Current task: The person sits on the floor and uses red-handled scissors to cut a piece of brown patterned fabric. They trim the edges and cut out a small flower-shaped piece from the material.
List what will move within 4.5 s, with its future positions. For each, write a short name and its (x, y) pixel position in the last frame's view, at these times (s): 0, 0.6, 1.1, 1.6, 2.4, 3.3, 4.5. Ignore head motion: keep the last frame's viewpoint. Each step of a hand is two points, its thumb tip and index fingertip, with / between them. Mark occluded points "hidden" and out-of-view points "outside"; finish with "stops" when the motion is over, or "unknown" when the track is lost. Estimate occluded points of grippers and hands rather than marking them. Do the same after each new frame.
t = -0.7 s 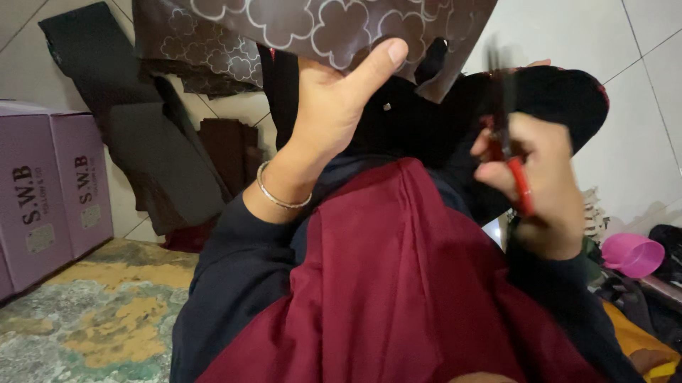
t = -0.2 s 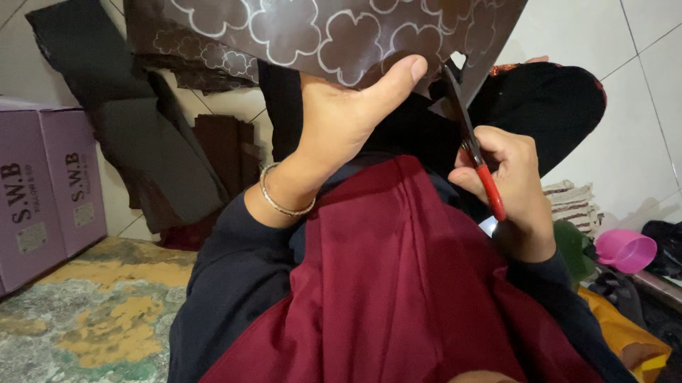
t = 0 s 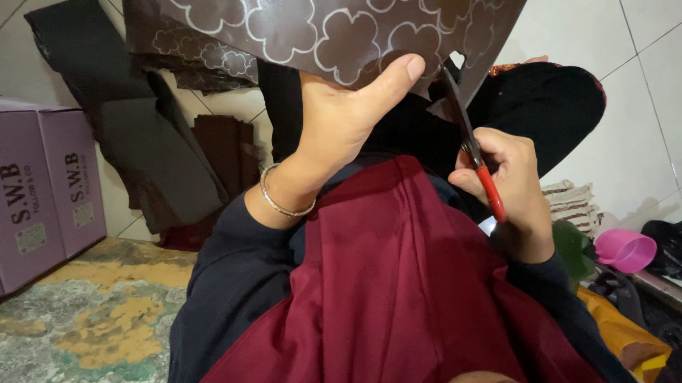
red-handled scissors: (473, 152) (473, 152) (471, 153) (474, 153) (469, 118) (462, 86) (549, 58)
brown flower-patterned fabric sheet: (346, 27) (352, 28) (352, 31) (352, 29) outside outside outside
left hand: (413, 66)/(399, 42) (420, 73)/(404, 44) (425, 77)/(414, 62) (423, 80)/(416, 63) (410, 36)/outside (393, 8)/outside (375, 33)/outside
right hand: (446, 178)/(469, 167) (446, 176)/(466, 164) (452, 181)/(462, 176) (460, 186)/(474, 177) (453, 142)/(467, 145) (439, 112)/(454, 122) (504, 88)/(503, 68)

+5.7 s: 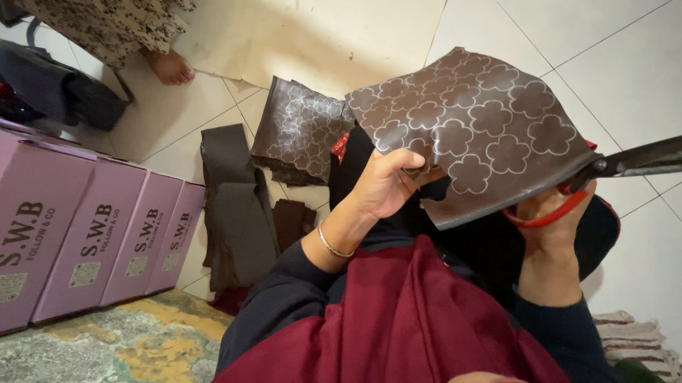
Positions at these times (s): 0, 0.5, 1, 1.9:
red-handled scissors: (589, 171) (586, 147) (582, 140) (492, 180)
brown flower-patterned fabric sheet: (471, 130) (457, 124) (431, 128) (340, 112)
left hand: (417, 159)/(427, 127) (395, 151)/(404, 124) (417, 223)/(441, 176) (393, 85)/(406, 92)
right hand: (573, 147)/(546, 137) (521, 143)/(525, 136) (524, 154)/(541, 143) (481, 210)/(463, 196)

